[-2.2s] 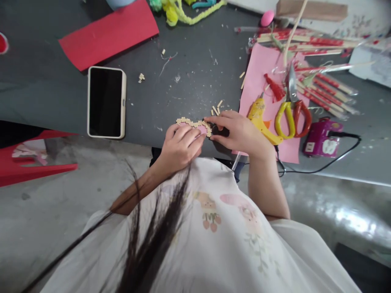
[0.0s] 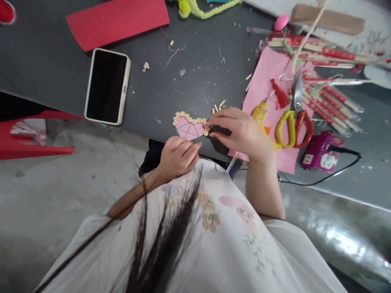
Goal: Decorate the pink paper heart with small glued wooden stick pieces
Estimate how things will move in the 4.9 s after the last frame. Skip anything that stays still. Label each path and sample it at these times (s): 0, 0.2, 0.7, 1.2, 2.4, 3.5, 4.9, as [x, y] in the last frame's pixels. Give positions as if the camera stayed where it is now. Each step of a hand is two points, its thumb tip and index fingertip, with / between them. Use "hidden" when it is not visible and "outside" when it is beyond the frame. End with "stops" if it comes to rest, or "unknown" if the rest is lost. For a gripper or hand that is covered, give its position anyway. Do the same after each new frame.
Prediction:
left hand: [195, 151]/[202, 145] [193, 154]/[199, 149] [192, 162]/[198, 157] [190, 163]/[196, 158] [208, 137]/[202, 135] [206, 133]/[203, 136] [202, 135]/[198, 138]
right hand: [214, 132]/[204, 128] [220, 134]/[212, 128] [218, 142]/[211, 137] [216, 142]/[210, 137] [212, 128]/[207, 133] [216, 129]/[205, 125] [206, 135]/[202, 136]

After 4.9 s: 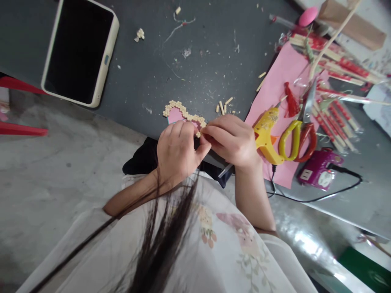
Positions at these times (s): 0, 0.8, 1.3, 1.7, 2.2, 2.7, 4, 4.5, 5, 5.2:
pink paper heart with wooden trim: [183, 118] [183, 118] [182, 121] [182, 121] [181, 123] [181, 125] [183, 126] [186, 127] stops
small cluster of wooden stick pieces: [199, 133] [196, 135] [192, 137] [190, 138] [184, 145] [185, 152] [165, 125] [167, 127] [164, 131] [164, 131]
left hand: [201, 135]/[196, 138] [197, 136]/[195, 137] [194, 139]/[190, 140] [191, 141]/[187, 139] [182, 150]/[187, 144] [182, 154]/[188, 149] [167, 129]/[167, 125] [169, 131]/[167, 126] [166, 134]/[165, 128] [165, 135]/[165, 130]
right hand: [205, 136]/[201, 137] [204, 136]/[202, 138] [205, 135]/[202, 136] [208, 137]/[201, 133] [192, 138]/[197, 123] [200, 134]/[196, 122] [205, 130]/[198, 117] [206, 131]/[203, 115] [212, 131]/[204, 117] [215, 132]/[207, 117]

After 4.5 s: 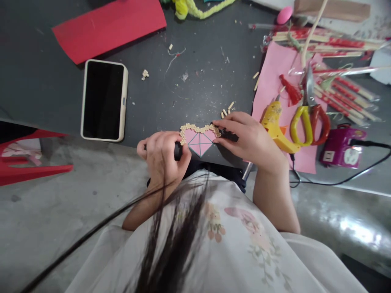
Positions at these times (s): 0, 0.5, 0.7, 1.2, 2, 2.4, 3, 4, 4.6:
small cluster of wooden stick pieces: [183, 142] [182, 146] [182, 147] [187, 152] [217, 139] stops
left hand: [185, 145]/[183, 142] [183, 149]/[182, 144] [183, 150]/[182, 146] [189, 155]/[188, 150] [219, 143]/[212, 142] [219, 143]/[212, 139] [219, 143]/[210, 141] [217, 143]/[213, 141] [216, 143]/[214, 141]
right hand: [218, 137]/[211, 124] [223, 136]/[213, 125] [226, 137]/[216, 125] [225, 137]/[218, 124] [228, 136]/[218, 128] [227, 136]/[217, 133] [228, 135]/[218, 135] stops

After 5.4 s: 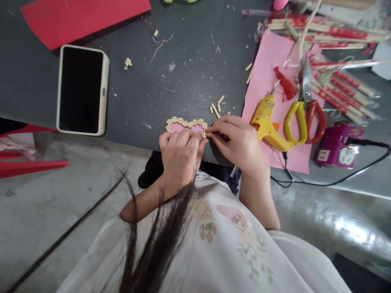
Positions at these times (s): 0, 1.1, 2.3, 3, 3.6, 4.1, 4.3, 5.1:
small cluster of wooden stick pieces: [203, 135] [204, 135] [204, 140] [210, 149] [211, 152] [201, 147] [200, 142] [204, 158]
left hand: [205, 140]/[202, 136] [198, 149]/[205, 138] [204, 145]/[204, 140] [208, 154]/[211, 150] [207, 156]/[212, 155] [198, 151]/[200, 150] [198, 146]/[198, 143] [200, 160]/[201, 161]
right hand: [212, 131]/[206, 134] [216, 131]/[206, 134] [215, 134]/[209, 135] [214, 145]/[215, 150] [228, 139]/[228, 145] [265, 137]/[264, 149] [227, 159]/[225, 157] [265, 145]/[274, 128]

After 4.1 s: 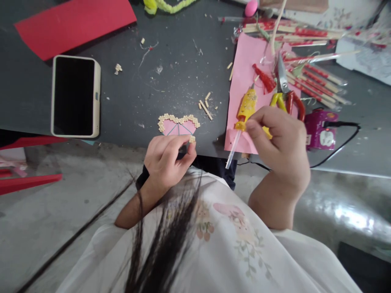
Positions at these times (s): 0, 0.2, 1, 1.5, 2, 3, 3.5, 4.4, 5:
yellow hot glue gun: [248, 110] [248, 110] [250, 115] [249, 115] [249, 117] [249, 117] [249, 117] [250, 138] [212, 162]
small cluster of wooden stick pieces: [192, 139] [191, 135] [197, 151] [201, 184] [191, 173] [139, 151] [167, 157] [175, 155] [180, 138]
left hand: [190, 144]/[191, 141] [190, 140]/[190, 137] [193, 154]/[195, 154] [196, 186]/[199, 187] [188, 177]/[192, 172] [140, 153]/[139, 149] [164, 159]/[167, 156] [172, 159]/[174, 156] [178, 140]/[180, 140]
right hand: [247, 123]/[248, 134] [218, 149]/[216, 148] [253, 135]/[259, 118] [251, 133]/[261, 108] [197, 173]/[191, 177] [226, 191]/[218, 195] [262, 146]/[263, 136] [252, 154]/[252, 137] [222, 173]/[215, 157]

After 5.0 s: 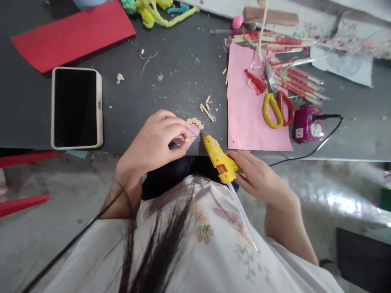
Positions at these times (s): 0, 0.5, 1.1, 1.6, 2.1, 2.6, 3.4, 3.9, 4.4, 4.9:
yellow hot glue gun: [221, 160] [217, 159] [216, 159] [216, 159] [215, 159] [215, 160] [216, 160] [218, 161] [249, 131] [246, 123]
small cluster of wooden stick pieces: [187, 140] [190, 140] [191, 141] [190, 141] [189, 141] [189, 142] [189, 141] [189, 141] [192, 138] [200, 136]
left hand: [186, 142]/[188, 142] [187, 141]/[190, 142] [187, 143]/[189, 143] [188, 141]/[187, 144] [188, 141]/[187, 144] [188, 141]/[187, 144] [187, 142]/[186, 145] [188, 142]/[186, 145] [192, 140]/[192, 140] [198, 141]/[197, 138]
right hand: [230, 171]/[222, 156] [227, 168]/[219, 157] [225, 168]/[218, 158] [224, 169]/[220, 158] [223, 168]/[219, 159] [224, 169]/[220, 159] [225, 169]/[220, 160] [227, 170]/[221, 161] [255, 144]/[254, 129] [247, 123]/[239, 118]

